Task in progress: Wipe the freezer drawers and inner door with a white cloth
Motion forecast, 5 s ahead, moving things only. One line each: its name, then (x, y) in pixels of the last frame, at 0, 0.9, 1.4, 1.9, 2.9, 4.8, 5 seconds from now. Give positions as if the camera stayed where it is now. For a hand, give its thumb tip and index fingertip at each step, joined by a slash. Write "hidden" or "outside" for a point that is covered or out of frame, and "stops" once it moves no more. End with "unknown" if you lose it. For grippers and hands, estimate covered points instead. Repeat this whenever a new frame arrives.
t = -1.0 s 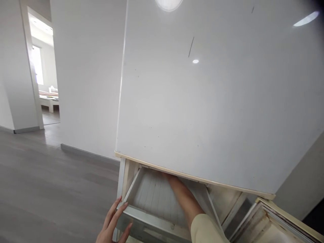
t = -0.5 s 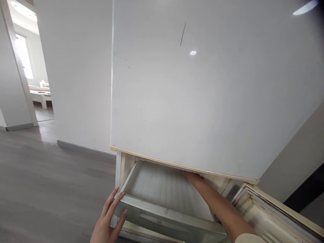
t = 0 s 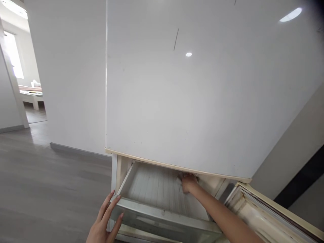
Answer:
white cloth: hidden (145, 178) (151, 175) (157, 171) (176, 184) hidden (156, 189)

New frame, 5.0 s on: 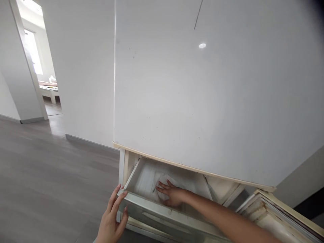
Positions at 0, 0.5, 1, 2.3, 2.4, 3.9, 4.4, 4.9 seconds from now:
white cloth: (162, 185) (175, 193) hidden (148, 197) (137, 192) (145, 204) (177, 222) (217, 215)
translucent plastic freezer drawer: (167, 203) (167, 206) (167, 204) (166, 203) (167, 203) (169, 206) (168, 202) (165, 191)
left hand: (124, 206)/(126, 192) (125, 205)/(127, 192) (128, 206)/(127, 193) (128, 206)/(127, 191) (128, 205)/(127, 191) (125, 207)/(120, 191) (124, 206)/(117, 197) (135, 192)/(127, 191)
right hand: (164, 207)/(158, 188) (179, 196)/(174, 193) (148, 200)/(148, 218) (144, 197)/(145, 201) (137, 193)/(138, 199) (125, 215)/(130, 193) (166, 234)/(164, 226) (199, 218)/(209, 208)

